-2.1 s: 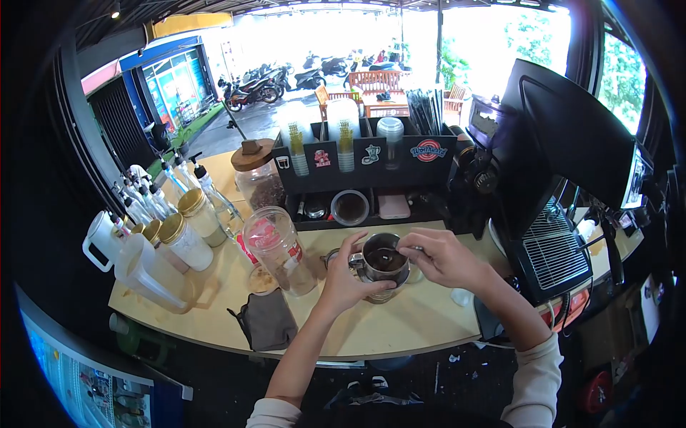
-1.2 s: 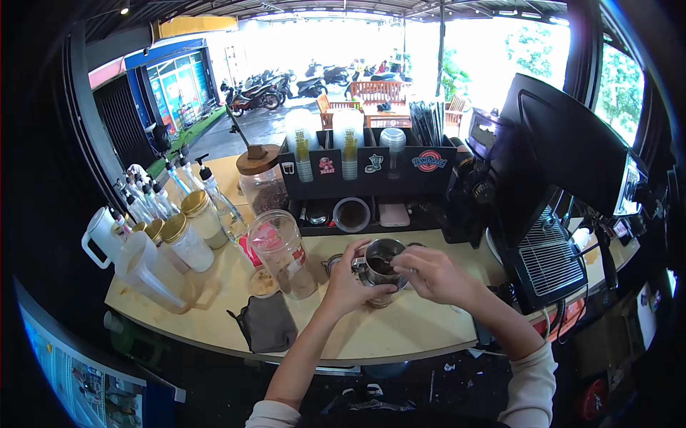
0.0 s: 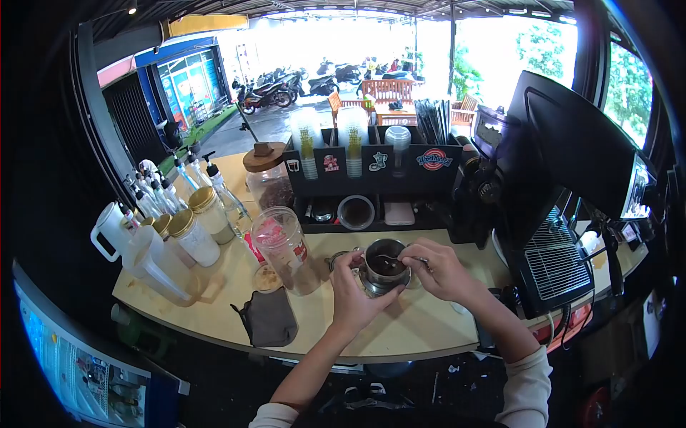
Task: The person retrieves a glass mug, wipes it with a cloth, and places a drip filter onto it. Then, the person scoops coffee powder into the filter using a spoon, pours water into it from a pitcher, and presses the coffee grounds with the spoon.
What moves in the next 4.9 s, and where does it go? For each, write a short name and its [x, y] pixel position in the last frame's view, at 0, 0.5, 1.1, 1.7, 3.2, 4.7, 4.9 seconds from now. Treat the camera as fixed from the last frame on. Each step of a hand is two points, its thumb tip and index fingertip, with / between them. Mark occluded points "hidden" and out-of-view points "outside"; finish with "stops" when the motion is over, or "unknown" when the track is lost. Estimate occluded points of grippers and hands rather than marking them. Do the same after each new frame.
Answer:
metal spoon: [400, 259] [403, 260] [400, 258] [396, 269] [389, 281] [399, 262] [400, 260]
left hand: [398, 286]/[358, 253] [395, 283]/[358, 238] [395, 289]/[367, 246] [395, 293]/[373, 251] [381, 294]/[385, 242] [386, 283]/[378, 234] [385, 282]/[378, 235]
right hand: [405, 265]/[403, 256] [410, 263]/[405, 255] [408, 256]/[403, 255] [400, 274]/[394, 267] [411, 287]/[394, 278] [412, 264]/[403, 261] [415, 254]/[406, 254]

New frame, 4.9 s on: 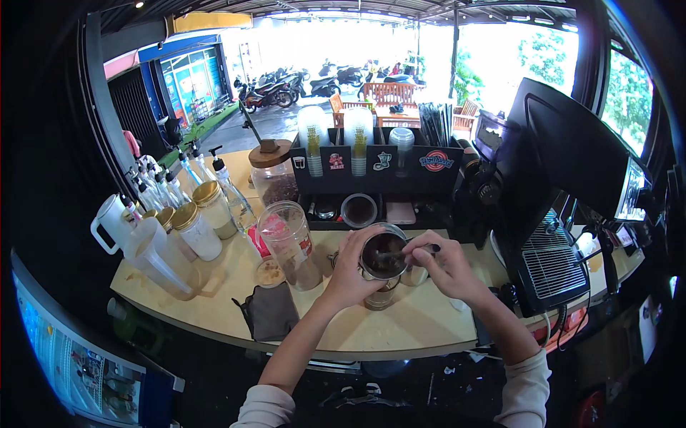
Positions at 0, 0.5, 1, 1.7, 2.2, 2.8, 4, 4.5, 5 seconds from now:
metal spoon: [405, 254] [405, 260] [402, 257] [407, 249] [406, 252] [404, 256] [416, 247] [418, 249] [416, 253]
right hand: [420, 248]/[410, 248] [411, 260]/[406, 257] [406, 256]/[403, 256] [411, 250]/[408, 251] [411, 256]/[407, 250] [409, 259]/[408, 256] [423, 249]/[418, 246] [419, 245]/[419, 246] [419, 241]/[417, 246]

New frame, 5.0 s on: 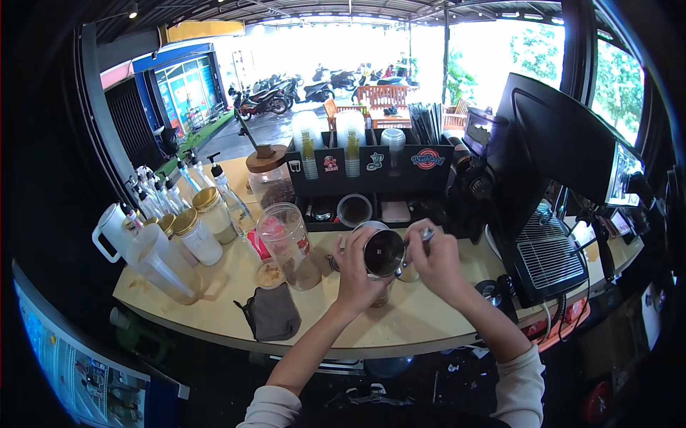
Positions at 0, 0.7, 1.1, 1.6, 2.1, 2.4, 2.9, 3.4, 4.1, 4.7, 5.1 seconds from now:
metal spoon: [408, 246] [393, 264] [389, 274] [385, 271] [383, 273] [383, 270] [387, 269] [387, 267] [395, 263] [400, 258] [391, 274]
left hand: [395, 271]/[371, 229] [394, 270]/[367, 228] [389, 270]/[365, 226] [394, 269]/[363, 226] [391, 266]/[361, 228] [392, 267]/[361, 228] [392, 273]/[364, 228] [386, 275]/[367, 228] [391, 280]/[374, 233] [393, 279]/[371, 231] [387, 286]/[382, 235]
right hand: [411, 235]/[409, 240] [390, 272]/[393, 264] [395, 285]/[392, 276] [398, 290]/[389, 279] [397, 296]/[387, 286] [398, 291]/[386, 280] [395, 280]/[389, 273] [399, 283]/[394, 276] [402, 269]/[397, 258] [404, 268]/[401, 259] [403, 280]/[393, 271]

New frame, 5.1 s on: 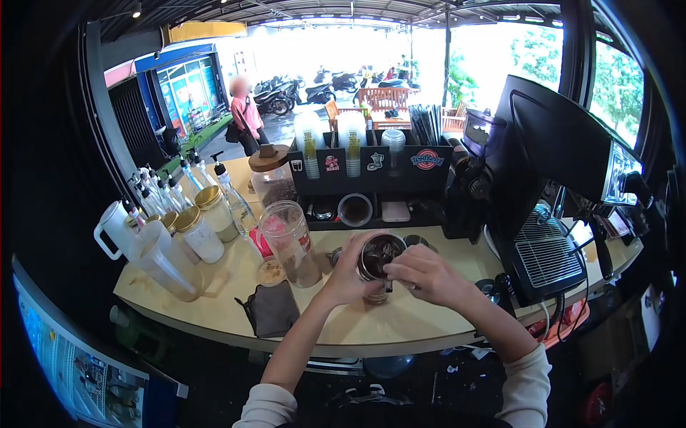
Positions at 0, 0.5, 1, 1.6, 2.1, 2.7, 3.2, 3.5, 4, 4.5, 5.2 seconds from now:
metal spoon: [390, 270] [387, 271] [390, 261] [393, 259] [391, 260] [395, 247] [395, 244] [395, 242] [395, 245] [400, 245] [387, 245]
left hand: [387, 282]/[382, 232] [382, 281]/[379, 232] [377, 277]/[373, 229] [379, 278]/[373, 227] [381, 280]/[380, 230] [384, 279]/[375, 232] [379, 276]/[369, 228] [381, 277]/[376, 229] [379, 273]/[368, 228] [388, 275]/[370, 234] [382, 269]/[377, 232]
right hand: [402, 275]/[393, 266] [391, 275]/[386, 268] [400, 265]/[389, 264] [400, 264]/[395, 260] [400, 264]/[398, 261] [396, 250]/[394, 251] [396, 249]/[394, 246] [395, 245]/[396, 247] [397, 243]/[396, 245] [402, 238]/[398, 241] [386, 246]/[386, 241]

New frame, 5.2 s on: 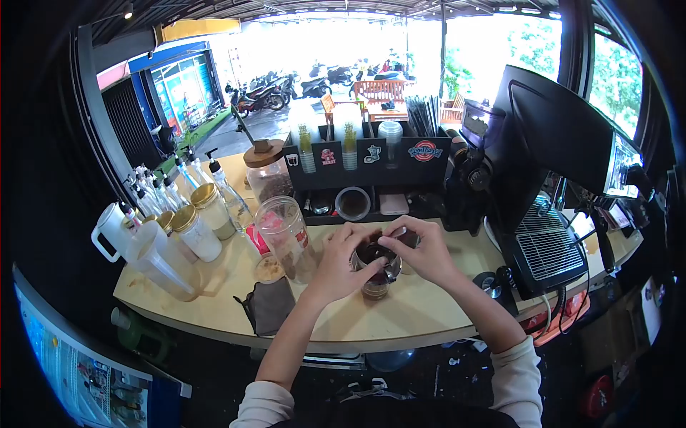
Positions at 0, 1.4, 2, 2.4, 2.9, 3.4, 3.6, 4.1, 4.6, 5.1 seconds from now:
metal spoon: [386, 240] [345, 229] [345, 231] [345, 231] [345, 232] [346, 231] [345, 229] [337, 229] [338, 232] [352, 235]
small steel pitcher: [408, 260] [415, 215] [398, 211] [399, 213] [399, 214] [400, 217] [397, 217] [395, 211] [410, 209] [403, 211]
left hand: [381, 265]/[375, 226] [344, 221]/[345, 213] [344, 222]/[346, 214] [344, 223]/[346, 215] [344, 224]/[346, 216] [345, 222]/[346, 214] [345, 223]/[346, 212] [335, 224]/[337, 213] [336, 226]/[337, 215] [351, 230]/[352, 219]
right hand: [384, 240]/[385, 236] [430, 195]/[440, 199] [407, 195]/[422, 195] [407, 199]/[421, 196] [405, 201]/[419, 198] [405, 202]/[423, 199] [401, 201]/[420, 199] [401, 197]/[418, 194] [417, 193]/[432, 191] [411, 195]/[428, 194]

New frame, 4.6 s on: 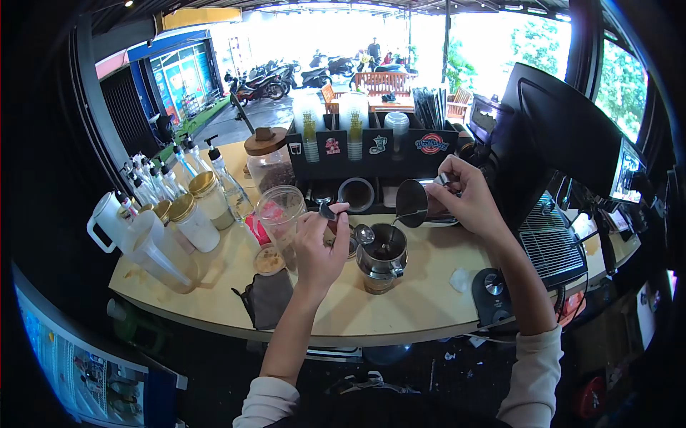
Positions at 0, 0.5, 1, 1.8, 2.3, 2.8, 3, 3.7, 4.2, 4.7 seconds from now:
metal spoon: [346, 224] [360, 228] [349, 224] [362, 233] [377, 241] [389, 244] [396, 248] [398, 243] [396, 240] [393, 250]
small steel pitcher: [422, 202] [416, 205] [418, 203] [429, 247] [424, 255] [431, 239] stops
left hand: [344, 218]/[345, 206] [359, 222]/[360, 211] [350, 219]/[351, 207] [360, 229]/[360, 225] [380, 241]/[385, 232] [392, 256]/[396, 239] [389, 267]/[369, 223] [390, 277]/[374, 231] [390, 277]/[374, 233] [400, 283]/[366, 220]
right hand: [429, 186]/[444, 185] [423, 188]/[440, 188] [423, 190]/[439, 188] [450, 233]/[457, 238] [441, 244]/[444, 247] [402, 256]/[394, 241] [404, 255]/[403, 247] [408, 248]/[404, 242] [405, 245]/[403, 237] [393, 254]/[396, 247]

